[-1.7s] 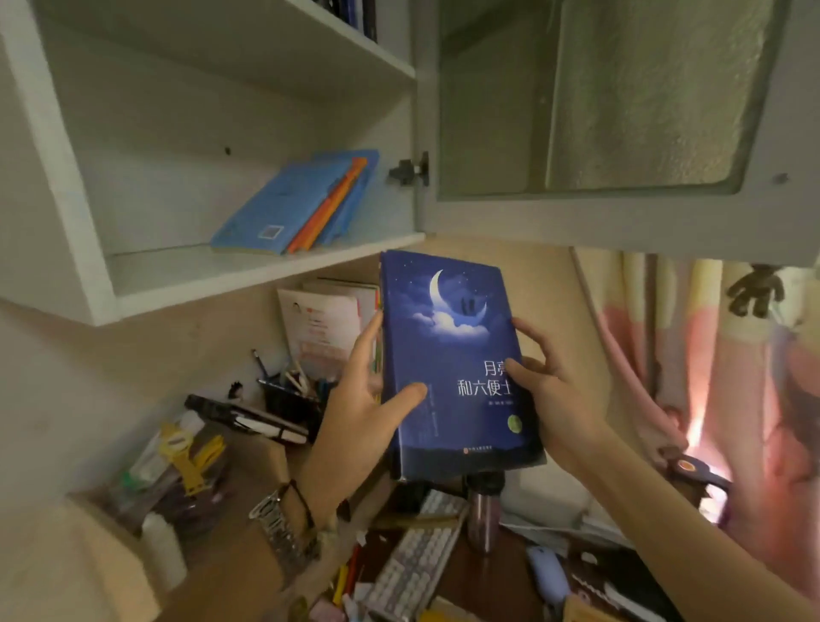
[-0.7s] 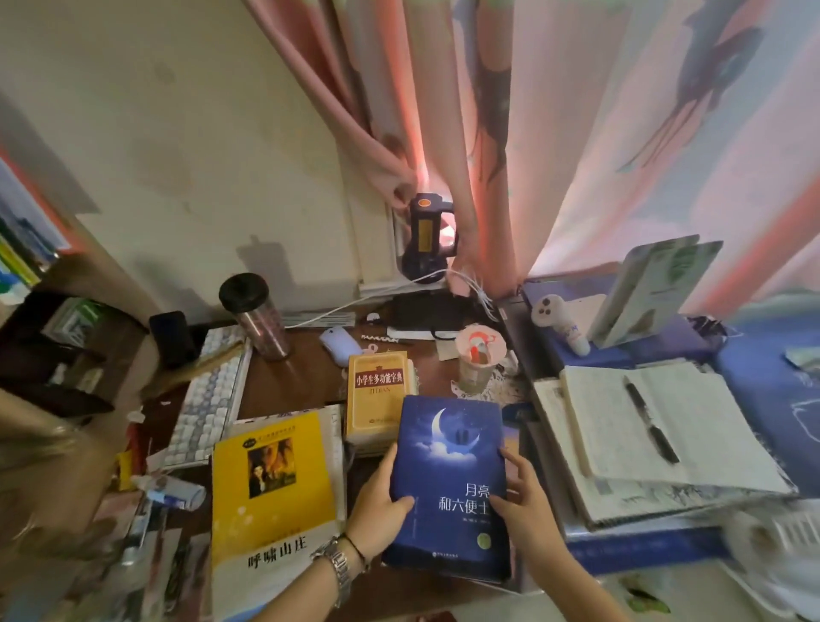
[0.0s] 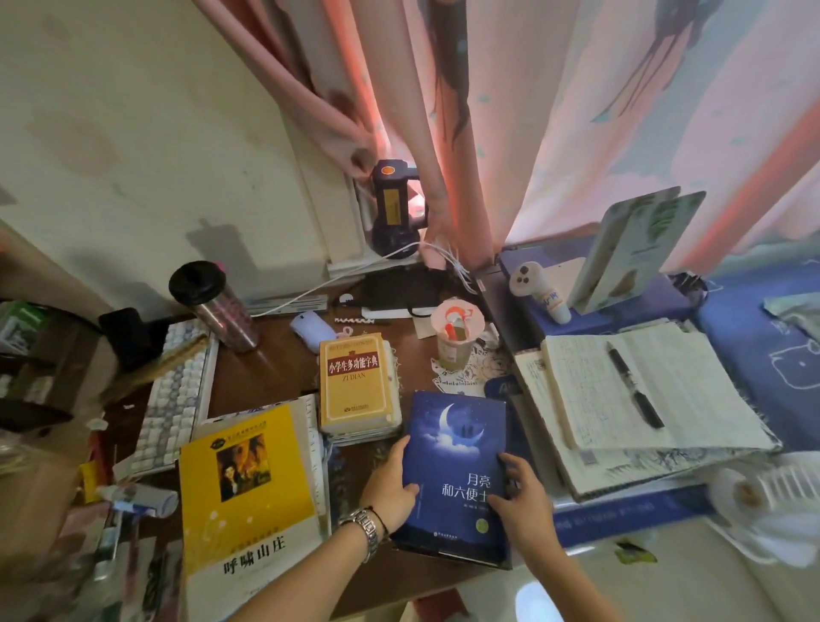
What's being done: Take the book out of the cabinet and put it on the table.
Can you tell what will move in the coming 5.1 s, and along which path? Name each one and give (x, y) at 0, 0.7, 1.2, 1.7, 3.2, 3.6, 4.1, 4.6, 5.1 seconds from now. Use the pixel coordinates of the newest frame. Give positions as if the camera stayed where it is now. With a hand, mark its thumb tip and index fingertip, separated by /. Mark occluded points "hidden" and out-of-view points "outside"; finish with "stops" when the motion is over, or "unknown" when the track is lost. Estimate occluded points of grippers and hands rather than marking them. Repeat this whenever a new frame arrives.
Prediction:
book stack with dark blue moon cover: (455, 477) (428, 531) stops
left hand: (416, 479)/(407, 429) (364, 409)/(368, 409) outside/(9, 278) unknown
right hand: (490, 503)/(495, 457) (456, 416)/(458, 412) (143, 247)/(139, 208) unknown

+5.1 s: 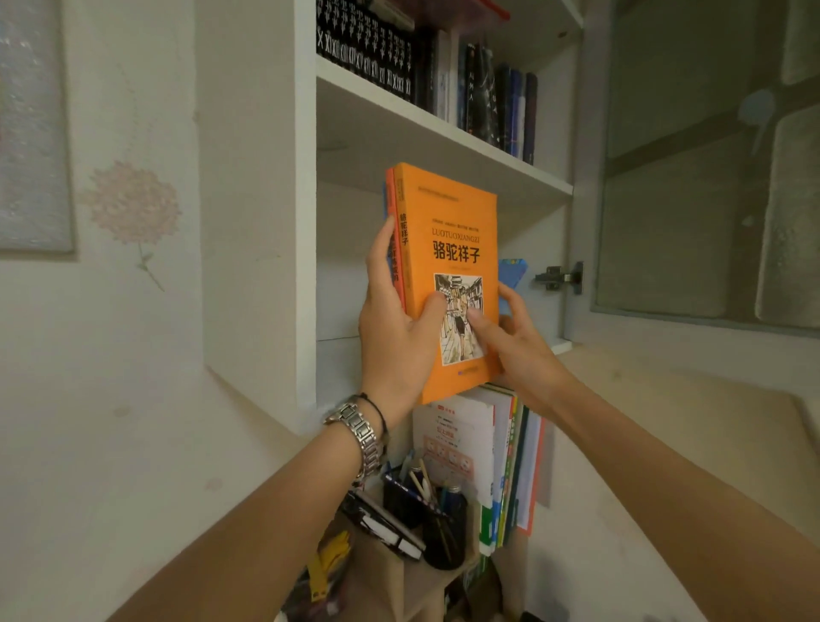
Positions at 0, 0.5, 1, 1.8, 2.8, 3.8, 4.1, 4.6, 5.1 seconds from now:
book stack with orange cover: (448, 285) (563, 406) outside outside hidden hidden hidden hidden hidden
left hand: (437, 291)/(395, 220) (536, 388)/(492, 323) outside/(636, 542) outside outside outside outside (551, 462)/(551, 458) (441, 374)/(447, 352)
right hand: (468, 311)/(479, 281) (587, 415)/(609, 357) outside outside unknown

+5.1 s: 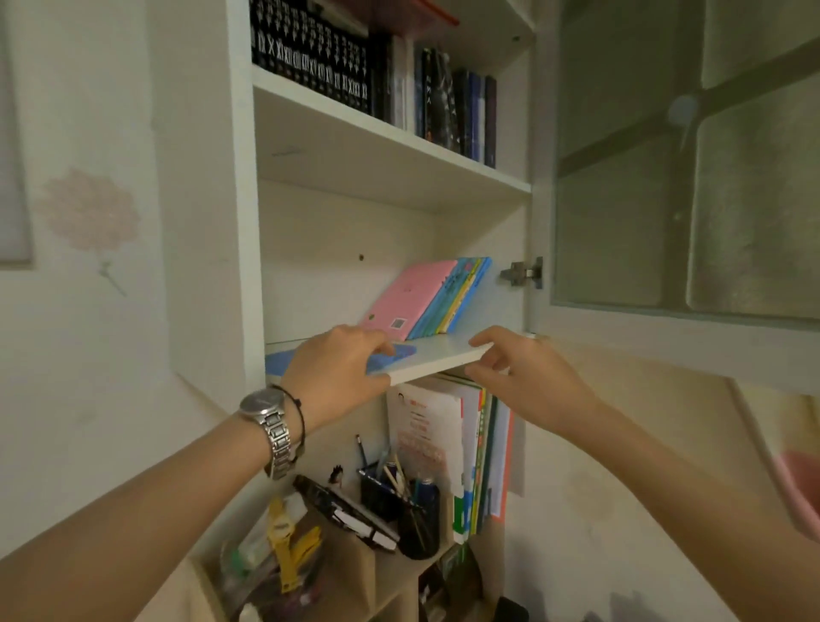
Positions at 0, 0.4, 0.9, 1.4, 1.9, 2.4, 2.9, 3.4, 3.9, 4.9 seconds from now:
bunch of teal, pink and blue books: (384, 354) (368, 351) (396, 356) (403, 355) (389, 279) (417, 284) (419, 294) stops
left hand: (392, 368)/(399, 347) (383, 364)/(370, 344) (399, 379)/(405, 351) (401, 369)/(407, 349) (374, 291)/(372, 298) (409, 294)/(413, 286) (413, 302)/(417, 287) (413, 312)/(401, 299) (415, 325)/(404, 309) (407, 322)/(406, 293)
right hand: (467, 361)/(465, 338) (443, 353)/(443, 333) (443, 370)/(446, 352) (446, 372)/(450, 347) (453, 344)/(454, 320) (457, 334)/(458, 311) (440, 330)/(448, 299) (416, 318)/(438, 290) (415, 312)/(437, 278) (416, 305)/(434, 279)

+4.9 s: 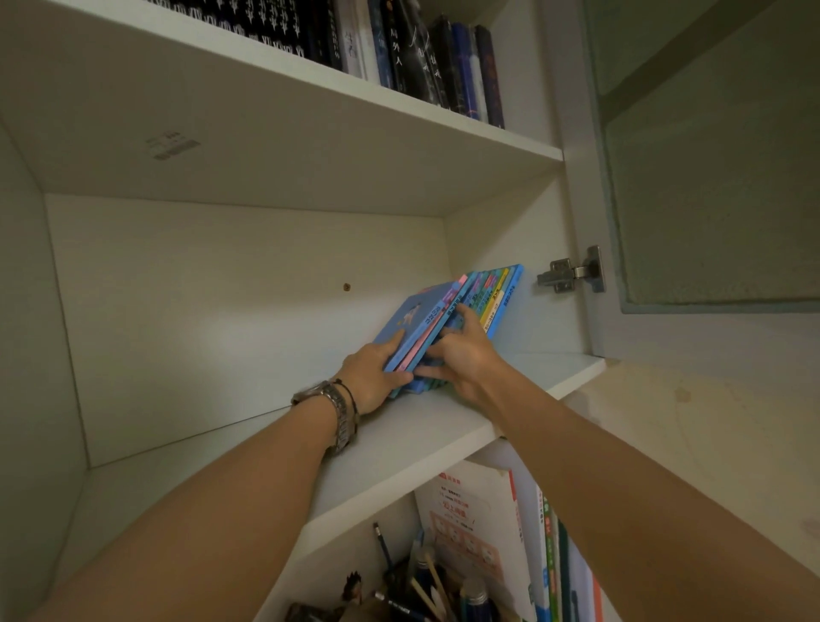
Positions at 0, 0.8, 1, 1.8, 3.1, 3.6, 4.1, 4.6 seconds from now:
bunch of teal, pink and blue books: (420, 328) (405, 297) (406, 276) (415, 240) hidden hidden hidden hidden
left hand: (412, 370)/(407, 326) (392, 338)/(379, 296) (394, 324)/(380, 285) (393, 306)/(368, 240) outside unknown
right hand: (421, 343)/(444, 301) (421, 345)/(417, 289) (418, 350)/(423, 293) (495, 290)/(515, 236) outside unknown

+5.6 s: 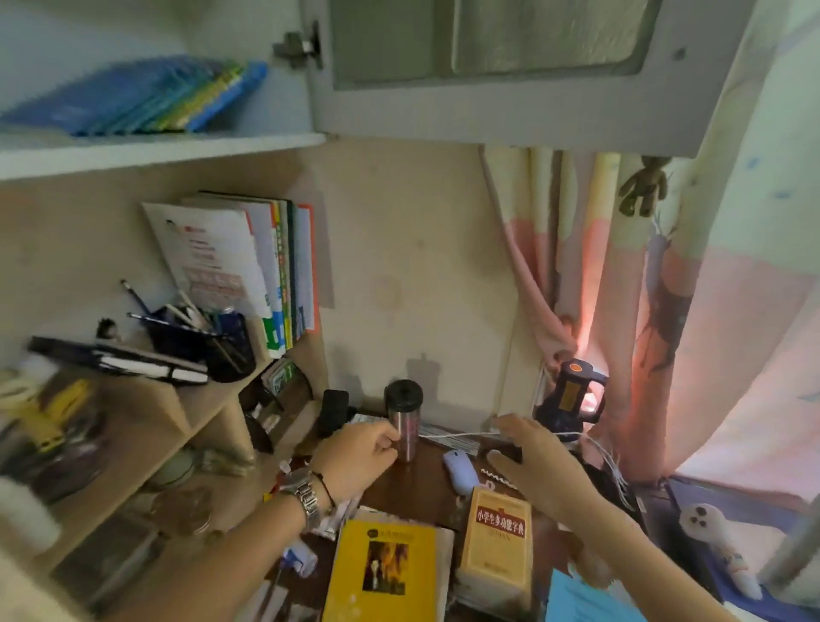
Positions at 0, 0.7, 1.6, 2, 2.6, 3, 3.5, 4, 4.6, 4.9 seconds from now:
book stack with green illustrated girl cover: (109, 97) (109, 97) (160, 78) (147, 85) (143, 90) (141, 66) (119, 40) (99, 6) outside outside
left hand: (398, 443)/(402, 433) (179, 157)/(190, 164) (143, 73)/(135, 52) (145, 113)/(124, 60) (142, 126)/(112, 78) (121, 96)/(105, 55) (106, 76)/(88, 18) (75, 35)/outside outside outside
right hand: (484, 450)/(486, 420) (270, 175)/(273, 147) (230, 85)/(222, 50) (182, 101)/(166, 56) (191, 108)/(184, 61) (173, 110)/(180, 58) (142, 96)/(156, 2) (127, 73)/(164, 16) (133, 56)/(160, 31) (98, 0)/outside

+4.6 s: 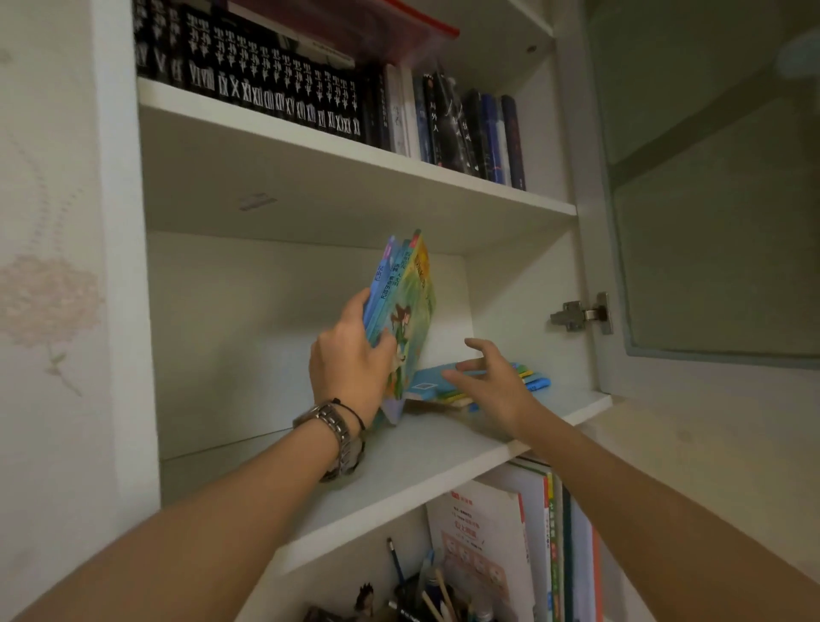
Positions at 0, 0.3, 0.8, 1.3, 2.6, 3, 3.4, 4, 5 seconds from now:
book stack with green illustrated girl cover: (401, 321) (423, 314) (395, 336) (412, 378) hidden hidden hidden hidden hidden
left hand: (386, 323)/(371, 280) (395, 315)/(374, 265) (349, 348)/(303, 278) (357, 369)/(295, 295) unknown
right hand: (439, 366)/(460, 336) (426, 344)/(453, 324) (401, 358)/(449, 304) (424, 417)/(487, 318) unknown

